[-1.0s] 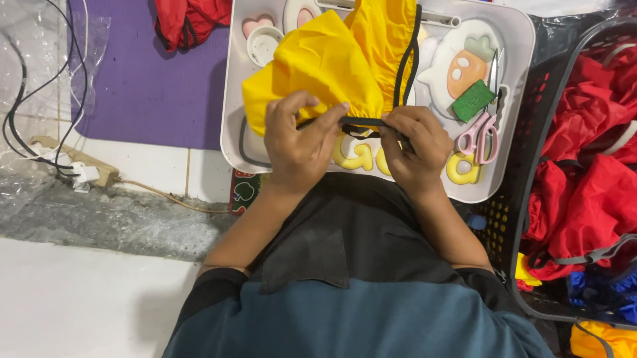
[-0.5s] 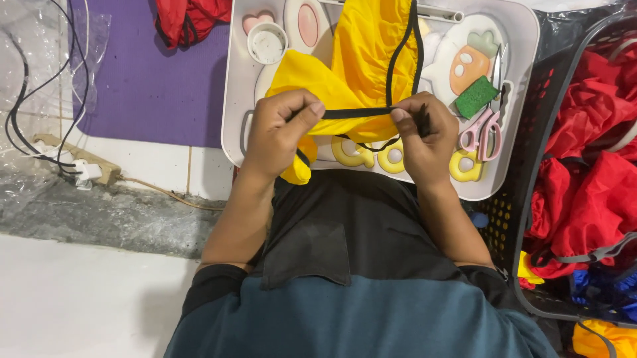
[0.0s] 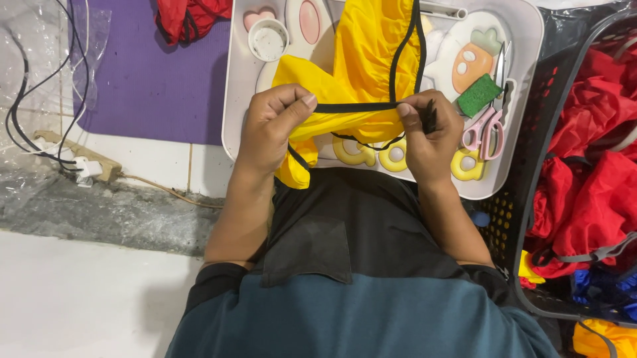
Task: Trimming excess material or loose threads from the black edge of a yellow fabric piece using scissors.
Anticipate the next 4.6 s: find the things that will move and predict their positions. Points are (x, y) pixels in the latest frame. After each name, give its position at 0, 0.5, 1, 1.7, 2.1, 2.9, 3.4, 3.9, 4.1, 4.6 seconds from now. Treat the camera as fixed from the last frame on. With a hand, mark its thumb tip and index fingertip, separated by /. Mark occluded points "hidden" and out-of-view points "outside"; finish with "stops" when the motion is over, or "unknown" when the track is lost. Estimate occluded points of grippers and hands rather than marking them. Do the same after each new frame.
small black thread snips: (429, 117) (405, 124) (402, 145) (435, 149) (439, 148) (438, 112) (453, 99) (423, 114) (410, 136) (417, 151)
left hand: (315, 93)/(320, 116) (330, 106)/(339, 98) (335, 112)/(328, 127) (303, 107)/(299, 141) (299, 105)/(297, 135) (313, 100)/(324, 111) (297, 103)/(302, 123) (326, 114)/(333, 112) (345, 113)/(350, 110) (323, 111)/(325, 133)
right hand: (407, 101)/(404, 103) (381, 103)/(383, 100) (401, 105)/(394, 113) (441, 108)/(434, 122) (441, 110)/(435, 125) (413, 99)/(408, 101) (431, 91)/(427, 94) (403, 92)/(400, 91) (380, 114)/(387, 102) (413, 110)/(410, 119)

